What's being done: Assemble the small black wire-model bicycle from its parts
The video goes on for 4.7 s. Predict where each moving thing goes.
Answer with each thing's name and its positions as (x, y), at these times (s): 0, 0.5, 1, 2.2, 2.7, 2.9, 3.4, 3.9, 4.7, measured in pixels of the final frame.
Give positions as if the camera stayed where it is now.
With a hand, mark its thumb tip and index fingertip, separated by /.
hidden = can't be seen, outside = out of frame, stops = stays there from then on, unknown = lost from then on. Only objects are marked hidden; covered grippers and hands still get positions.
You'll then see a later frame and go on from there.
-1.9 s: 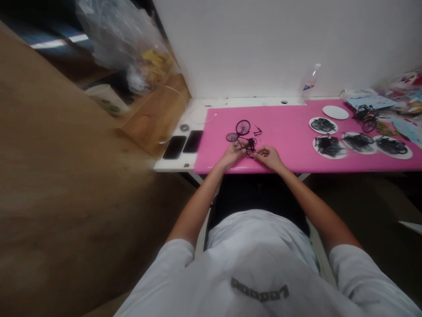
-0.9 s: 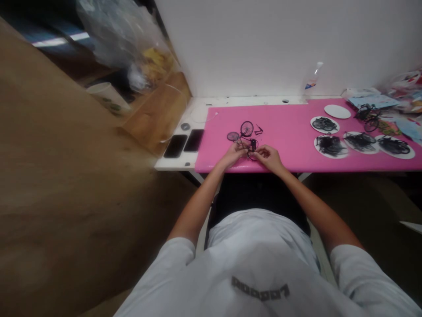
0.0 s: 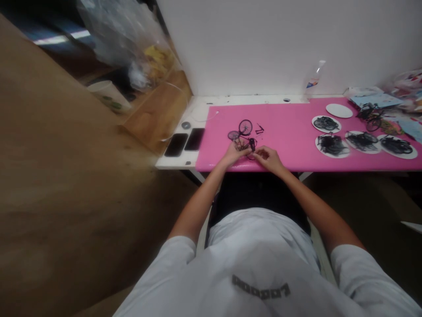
right hand: (252, 155)/(254, 154) (253, 154)/(255, 154) (254, 153)/(255, 152) (254, 152)/(256, 148) (254, 152)/(256, 149) (254, 152)/(256, 149) (254, 153)/(256, 150) (254, 153)/(255, 150) (263, 142)/(263, 140)

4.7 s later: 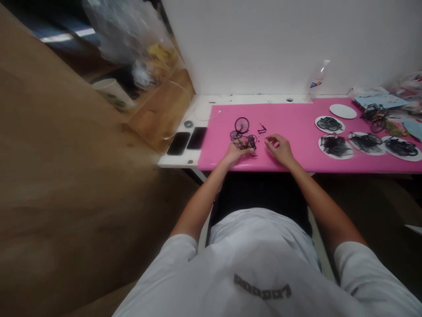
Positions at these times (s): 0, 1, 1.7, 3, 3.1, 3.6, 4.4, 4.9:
right hand: (265, 142)/(265, 140) (262, 137)/(261, 137) (263, 131)/(262, 134) (257, 144)/(257, 146) (258, 144)/(257, 146) (258, 144)/(257, 145) (259, 143)/(262, 149) (259, 143)/(261, 152)

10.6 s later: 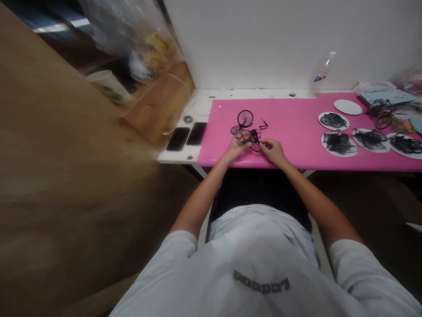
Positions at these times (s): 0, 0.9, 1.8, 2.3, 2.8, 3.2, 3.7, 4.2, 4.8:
black wire-model bicycle: (250, 131) (264, 125) (270, 131) stops
small black spoked wheel: (237, 130) (237, 130) (237, 130) (237, 130) (237, 132) (239, 136) (242, 137) (244, 138) (247, 141)
left hand: (255, 143)/(249, 135) (252, 143)/(249, 136) (240, 141)/(243, 137) (241, 142)/(243, 134) (242, 144)/(243, 135) (241, 144)/(242, 135) (243, 144)/(245, 138) (244, 144)/(246, 140) (246, 146)/(245, 136)
right hand: (257, 143)/(257, 144) (279, 131)/(278, 132) (284, 134)/(281, 133) (285, 134)/(282, 133) (287, 132)/(285, 133) (266, 144)/(262, 141) (259, 149)/(257, 145) stops

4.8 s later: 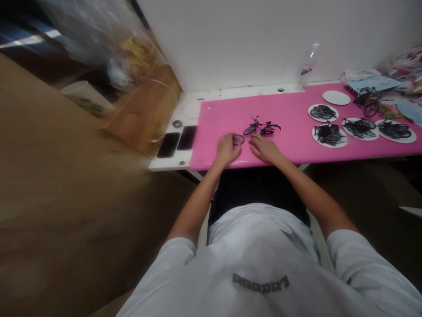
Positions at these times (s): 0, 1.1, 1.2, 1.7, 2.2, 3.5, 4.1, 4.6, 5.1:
small black spoked wheel: (238, 140) (239, 140) (239, 139) (237, 138) (239, 137) (249, 141) stops
left hand: (239, 145)/(237, 135) (241, 145)/(239, 132) (241, 145)/(240, 132) (238, 142)/(239, 133) (239, 137)/(238, 129) (248, 136)/(252, 135) (246, 137)/(249, 131) (249, 136)/(249, 132) (249, 136)/(248, 129)
right hand: (251, 146)/(249, 142) (250, 149)/(246, 145) (250, 149)/(246, 146) (252, 151)/(248, 152) (250, 146)/(248, 148) (255, 139)/(251, 138) (252, 142)/(248, 142) (251, 146)/(248, 144) (248, 150)/(250, 138)

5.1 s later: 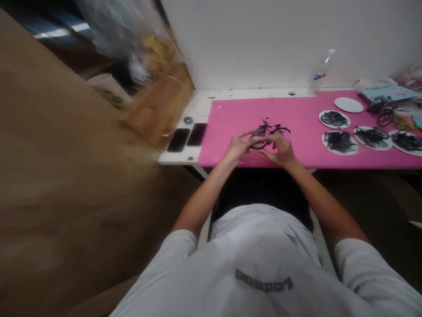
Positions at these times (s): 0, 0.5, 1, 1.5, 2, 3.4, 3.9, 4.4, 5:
black wire-model bicycle: (271, 129) (271, 129) (271, 129) (271, 129) (271, 131) (265, 132) (264, 131) (262, 136) (259, 134)
small black spoked wheel: (259, 144) (264, 140) (297, 124) (297, 126) (290, 131) (286, 129) (287, 127) (282, 130) (285, 126)
left hand: (258, 137)/(257, 130) (257, 135)/(261, 132) (258, 141)/(262, 138) (258, 145)/(263, 145) (258, 145)/(262, 145) (257, 146)/(259, 144) (254, 143)/(248, 135) (259, 142)/(258, 137) (255, 137)/(255, 135)
right hand: (256, 151)/(259, 139) (266, 142)/(259, 137) (294, 120)/(295, 117) (294, 121)/(295, 123) (286, 127)/(288, 130) (282, 125)/(285, 129) (285, 122)/(287, 126) (278, 124)/(280, 129) (285, 123)/(284, 126)

